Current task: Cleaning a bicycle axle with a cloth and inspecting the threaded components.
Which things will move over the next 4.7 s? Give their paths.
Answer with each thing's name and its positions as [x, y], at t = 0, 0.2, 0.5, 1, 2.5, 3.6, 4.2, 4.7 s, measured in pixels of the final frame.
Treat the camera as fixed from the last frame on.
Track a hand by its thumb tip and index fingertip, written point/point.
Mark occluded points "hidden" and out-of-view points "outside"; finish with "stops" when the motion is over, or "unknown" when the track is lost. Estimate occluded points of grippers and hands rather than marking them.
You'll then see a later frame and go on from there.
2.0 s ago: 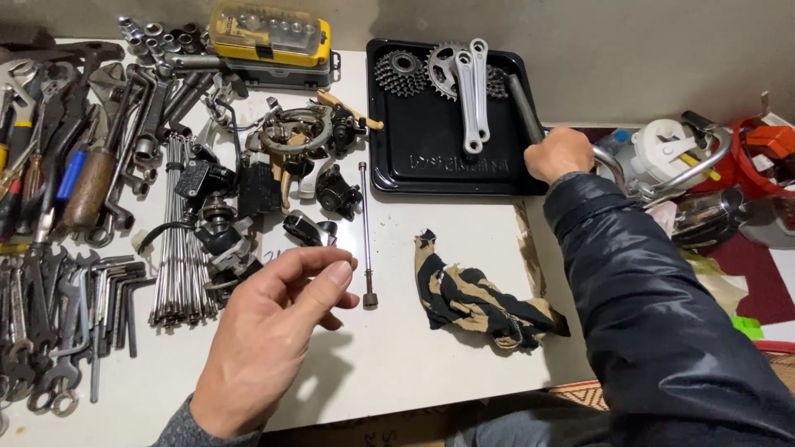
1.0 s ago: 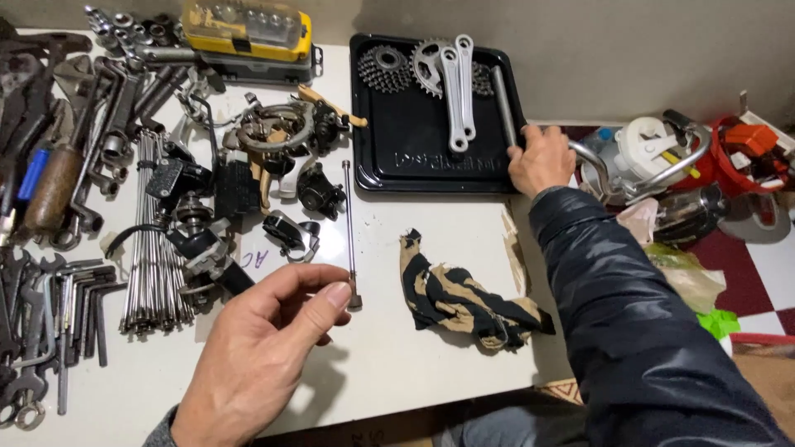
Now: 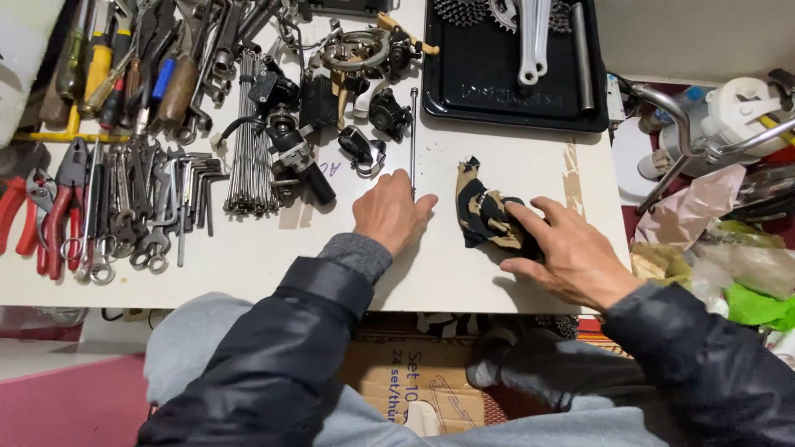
thin steel axle rod with end nut: [414, 143] [407, 148] [406, 159] [491, 136] [510, 192] [514, 205] [494, 197] [518, 148]
black and tan cloth: [492, 216] [486, 216] [482, 213] [506, 221] [536, 170] [561, 161] [517, 184] [504, 192]
left hand: [428, 198]/[405, 194] [417, 199]/[398, 196] [419, 202]/[412, 203] [465, 214]/[469, 203] [474, 218]/[494, 224] [479, 224]/[490, 250] [472, 204]/[487, 230] [473, 219]/[474, 240]
right hand: [503, 261]/[510, 207] [502, 255]/[495, 212] [509, 241]/[502, 207] [502, 209]/[504, 189] [543, 134]/[544, 121] [589, 111]/[580, 106] [522, 139]/[522, 140] [502, 157]/[509, 148]

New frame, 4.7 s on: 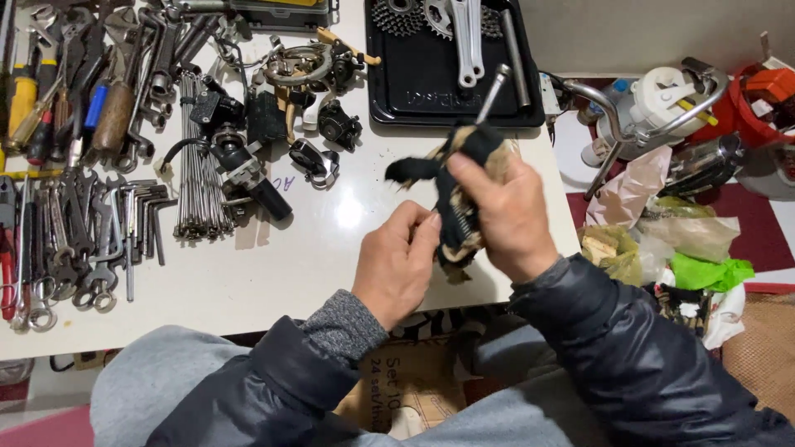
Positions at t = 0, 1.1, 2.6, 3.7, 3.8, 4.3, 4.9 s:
thin steel axle rod with end nut: [466, 143] [456, 195] [453, 207] [450, 219] [444, 220] [422, 215] [444, 221]
black and tan cloth: [460, 186] [495, 159] [544, 167] [537, 198] [533, 203] [516, 204] [514, 188]
left hand: [432, 215]/[436, 236] [438, 207]/[444, 231] [418, 234]/[418, 266] [420, 241]/[404, 267] [420, 244]/[399, 262] [408, 229]/[392, 240] [425, 234]/[425, 260]
right hand: [453, 152]/[460, 143] [508, 120]/[505, 112] [545, 124]/[547, 113] [515, 161]/[526, 164] [509, 165]/[518, 167] [492, 157]/[497, 169] [504, 171]/[500, 154]

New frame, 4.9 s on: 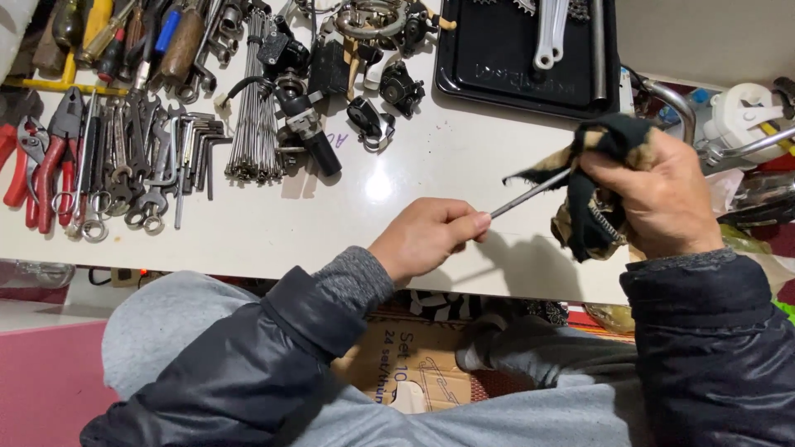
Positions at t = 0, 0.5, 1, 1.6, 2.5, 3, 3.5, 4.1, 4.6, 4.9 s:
thin steel axle rod with end nut: [509, 205] [504, 204] [491, 182] [513, 180] [517, 176] [511, 188] [532, 203] [532, 188] [524, 186] [525, 205]
black and tan cloth: [591, 184] [589, 187] [574, 189] [597, 166] [602, 167] [591, 183] [621, 209] [615, 209] [605, 213] [603, 225]
left hand: [486, 215]/[480, 242] [482, 213]/[479, 240] [464, 199]/[456, 210] [481, 194]/[481, 228] [489, 197]/[497, 229] [489, 202]/[479, 232] [506, 205]/[492, 247] [502, 192]/[500, 212] [493, 196]/[493, 206] [499, 204]/[491, 238]
right hand: [586, 163]/[584, 144] [586, 159]/[599, 158] [569, 142]/[575, 146] [663, 123]/[616, 112] [649, 141]/[613, 108] [579, 157]/[591, 144] [651, 167]/[612, 137] [632, 167]/[613, 142] [624, 167]/[609, 149] [618, 191]/[612, 168]

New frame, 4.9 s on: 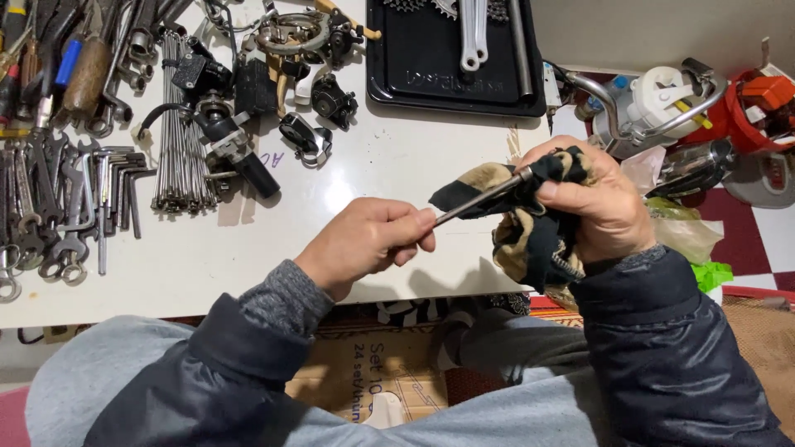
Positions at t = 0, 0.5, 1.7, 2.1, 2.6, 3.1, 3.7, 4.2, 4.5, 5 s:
thin steel axle rod with end nut: [457, 210] [459, 198] [447, 213] [450, 226] [447, 251] [444, 219] [435, 214] [439, 215] [434, 207] [446, 223]
black and tan cloth: [532, 221] [529, 213] [529, 235] [533, 238] [533, 247] [526, 244] [516, 244] [518, 240] [517, 236] [521, 249]
left hand: [432, 212]/[430, 246] [432, 205]/[421, 239] [429, 217]/[418, 237] [431, 228]/[423, 256] [435, 248]/[417, 277] [428, 224]/[407, 249] [426, 221]/[401, 233] [428, 219]/[401, 237] [429, 215]/[413, 213] [433, 224]/[423, 242]
right hand: [540, 187]/[532, 166] [546, 173]/[531, 157] [520, 188]/[511, 181] [515, 199]/[517, 197] [516, 223]/[502, 214] [517, 197]/[510, 191] [509, 191]/[502, 190] [503, 196]/[497, 189] [504, 183]/[499, 187] [507, 199]/[503, 199]

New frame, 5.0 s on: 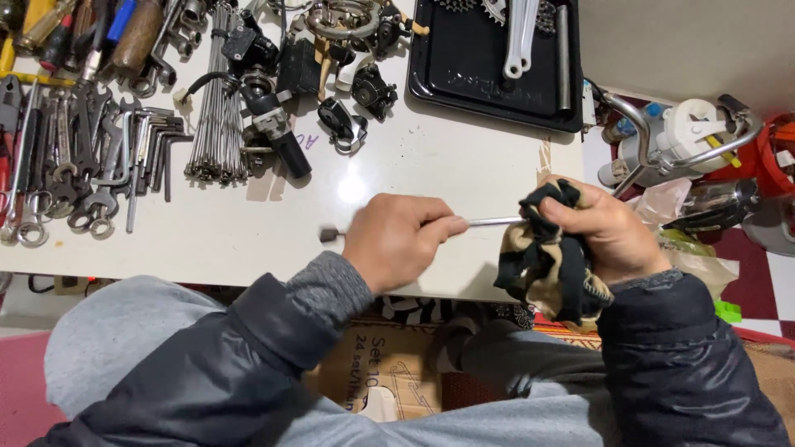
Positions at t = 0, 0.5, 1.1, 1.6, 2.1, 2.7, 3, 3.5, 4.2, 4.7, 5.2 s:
thin steel axle rod with end nut: [478, 222] [468, 239] [486, 234] [480, 193] [475, 172] [477, 192] [466, 175] [468, 165] [524, 162] [507, 195] [463, 204]
black and tan cloth: [549, 257] [546, 253] [555, 250] [538, 219] [544, 204] [505, 184] [508, 193] [481, 224] [501, 213] [542, 195] [540, 189]
left hand: [466, 221]/[452, 238] [457, 237]/[443, 262] [472, 234]/[457, 263] [458, 189]/[457, 221] [455, 183]/[458, 218] [494, 220]/[485, 221] [472, 199]/[465, 208] [481, 185]/[476, 187] [484, 204]/[494, 208] [494, 206]/[495, 207] [468, 178]/[484, 197]
right hand: [542, 206]/[537, 206] [522, 224]/[527, 219] [559, 209]/[546, 204] [578, 154]/[538, 153] [606, 171]/[554, 130] [533, 223]/[531, 130] [563, 179]/[576, 130] [488, 232]/[494, 191] [510, 193]/[507, 186] [581, 158]/[564, 151] [582, 159]/[571, 150]

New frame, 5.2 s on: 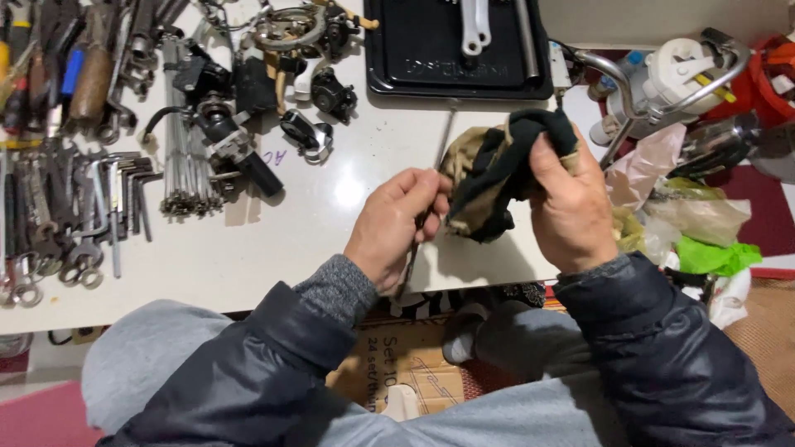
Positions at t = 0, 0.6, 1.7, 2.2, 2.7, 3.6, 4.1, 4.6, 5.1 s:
thin steel axle rod with end nut: [429, 199] [392, 171] [467, 200] [445, 151] [479, 184] [485, 198] [488, 198] [483, 196] [486, 209]
black and tan cloth: [499, 171] [420, 247] [533, 141] [522, 168] [489, 166] [487, 175] [504, 167] [501, 170] [497, 173]
left hand: [429, 172]/[449, 188] [388, 155]/[402, 160] [422, 222]/[426, 221] [410, 200]/[428, 215] [451, 208]/[466, 227] [464, 210]/[482, 229] [457, 216]/[468, 235] [459, 224]/[460, 235] [467, 228]/[477, 254]
right hand: [536, 134]/[523, 126] [419, 242]/[415, 201] [585, 112]/[586, 100] [577, 123]/[557, 126] [513, 130]/[503, 127] [490, 145]/[492, 142] [523, 131]/[527, 126] [551, 123]/[539, 117] [536, 124]/[535, 115]

